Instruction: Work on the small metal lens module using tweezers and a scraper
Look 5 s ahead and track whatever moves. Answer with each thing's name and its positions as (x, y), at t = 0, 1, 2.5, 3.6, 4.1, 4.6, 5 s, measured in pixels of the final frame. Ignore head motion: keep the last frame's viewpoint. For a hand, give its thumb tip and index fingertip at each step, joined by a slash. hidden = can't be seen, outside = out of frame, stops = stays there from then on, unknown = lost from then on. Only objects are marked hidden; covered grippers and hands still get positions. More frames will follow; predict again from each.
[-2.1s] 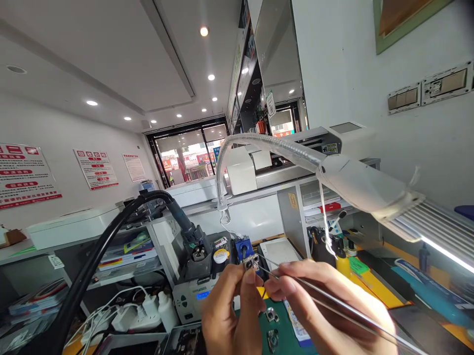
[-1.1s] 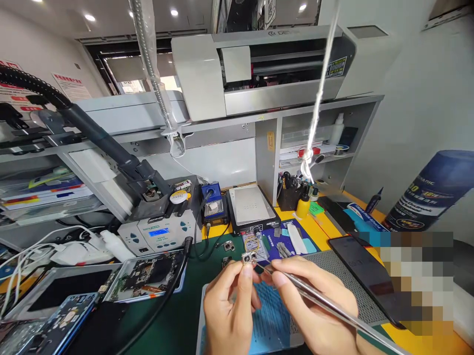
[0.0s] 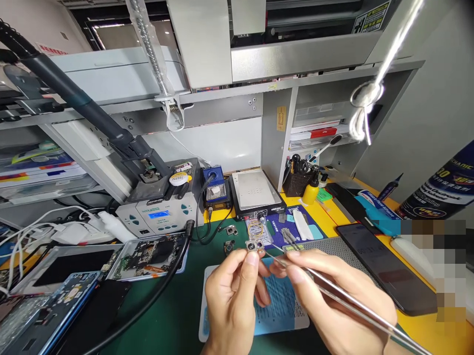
small metal dual-lens camera module: (255, 247) (257, 250) (259, 245) (259, 264) (261, 265) (267, 270) (264, 271)
long steel tweezers: (344, 301) (349, 303) (315, 270) (334, 284) (336, 289) stops
left hand: (257, 253)/(268, 274) (256, 257)/(269, 286) (266, 253)/(274, 277) (260, 269)/(260, 268) (257, 272)/(262, 270) (261, 277)/(267, 272) (262, 278)/(265, 269)
right hand: (292, 266)/(288, 260) (292, 268)/(287, 262) (263, 248)/(261, 259) (267, 264)/(264, 269) (268, 267)/(265, 272) (269, 267)/(265, 268) (267, 270)/(267, 273)

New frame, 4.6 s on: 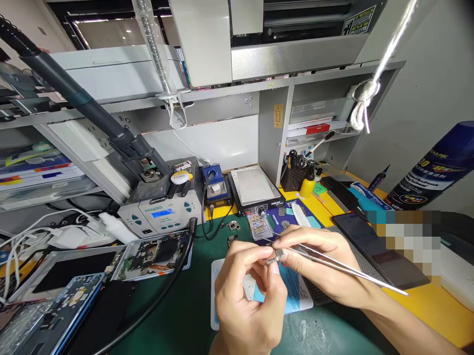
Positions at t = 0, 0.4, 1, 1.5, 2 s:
small metal dual-lens camera module: (276, 255) (273, 256) (273, 249) (256, 237) (255, 241)
long steel tweezers: (339, 265) (336, 265) (331, 244) (344, 253) (322, 262)
left hand: (271, 262)/(277, 256) (271, 263)/(274, 254) (269, 247)/(279, 273) (253, 235)/(258, 247) (251, 234)/(256, 248)
right hand: (277, 253)/(274, 254) (276, 255)/(276, 258) (277, 242)/(279, 254) (289, 228)/(284, 220) (278, 236)/(274, 229)

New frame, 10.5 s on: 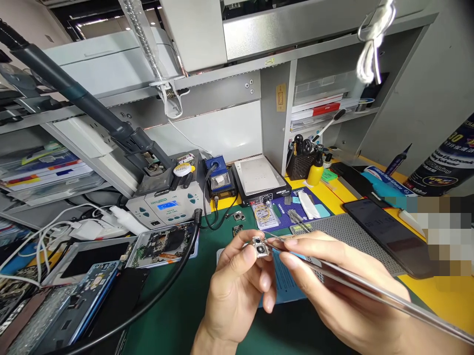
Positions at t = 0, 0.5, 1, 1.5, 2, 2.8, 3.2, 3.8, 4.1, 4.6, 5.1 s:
long steel tweezers: (367, 289) (366, 290) (364, 285) (359, 275) (355, 281) (350, 273) (344, 266) (340, 265) (338, 265) (336, 260) (342, 261)
left hand: (255, 244)/(265, 238) (254, 244)/(263, 235) (255, 243)/(263, 235) (251, 245)/(260, 236) (251, 253)/(258, 242) (251, 254)/(261, 242) (249, 253)/(259, 241) (249, 253)/(257, 241) (250, 254)/(259, 242) stops
right hand: (290, 257)/(283, 254) (290, 258)/(286, 254) (288, 257)/(283, 250) (285, 252)/(280, 246) (289, 261)/(284, 259) (288, 257)/(283, 254) (286, 254)/(284, 248) (283, 255)/(284, 250) (284, 254)/(284, 249) (286, 252)/(284, 245) (289, 251)/(288, 244)

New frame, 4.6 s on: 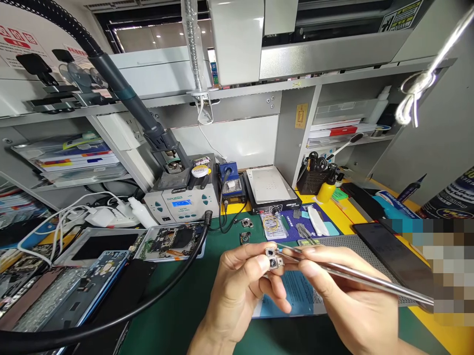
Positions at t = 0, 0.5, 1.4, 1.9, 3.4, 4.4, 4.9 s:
small metal dual-lens camera module: (273, 258) (276, 257) (274, 248) (272, 247) (263, 246) stops
long steel tweezers: (355, 275) (363, 277) (329, 234) (355, 272) (355, 272) (358, 276) (349, 278)
left hand: (270, 259)/(276, 246) (273, 260)/(281, 245) (274, 257)/(278, 243) (269, 257)/(273, 243) (262, 257)/(255, 235) (262, 258)/(257, 236) (258, 259)/(253, 234)
right hand: (302, 263)/(304, 255) (306, 262)/(310, 254) (308, 235)/(300, 230) (312, 256)/(316, 253) (307, 258)/(302, 252) (302, 262)/(302, 251) (299, 265)/(298, 253)

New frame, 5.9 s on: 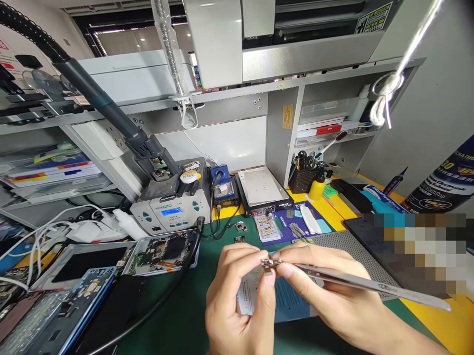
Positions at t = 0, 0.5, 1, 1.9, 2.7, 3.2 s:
small metal dual-lens camera module: (270, 263) (274, 267) (279, 273) (282, 277) stops
long steel tweezers: (359, 282) (346, 298) (321, 303) (317, 293) (315, 297) (317, 297)
left hand: (264, 272)/(274, 264) (254, 272)/(275, 265) (260, 273)/(278, 273) (256, 283)/(272, 288) (266, 283)/(280, 279) (263, 283)/(280, 279)
right hand: (282, 271)/(275, 273) (289, 269)/(279, 256) (297, 283)/(284, 276) (305, 287)/(294, 285) (298, 287)/(288, 281) (297, 277)/(286, 275)

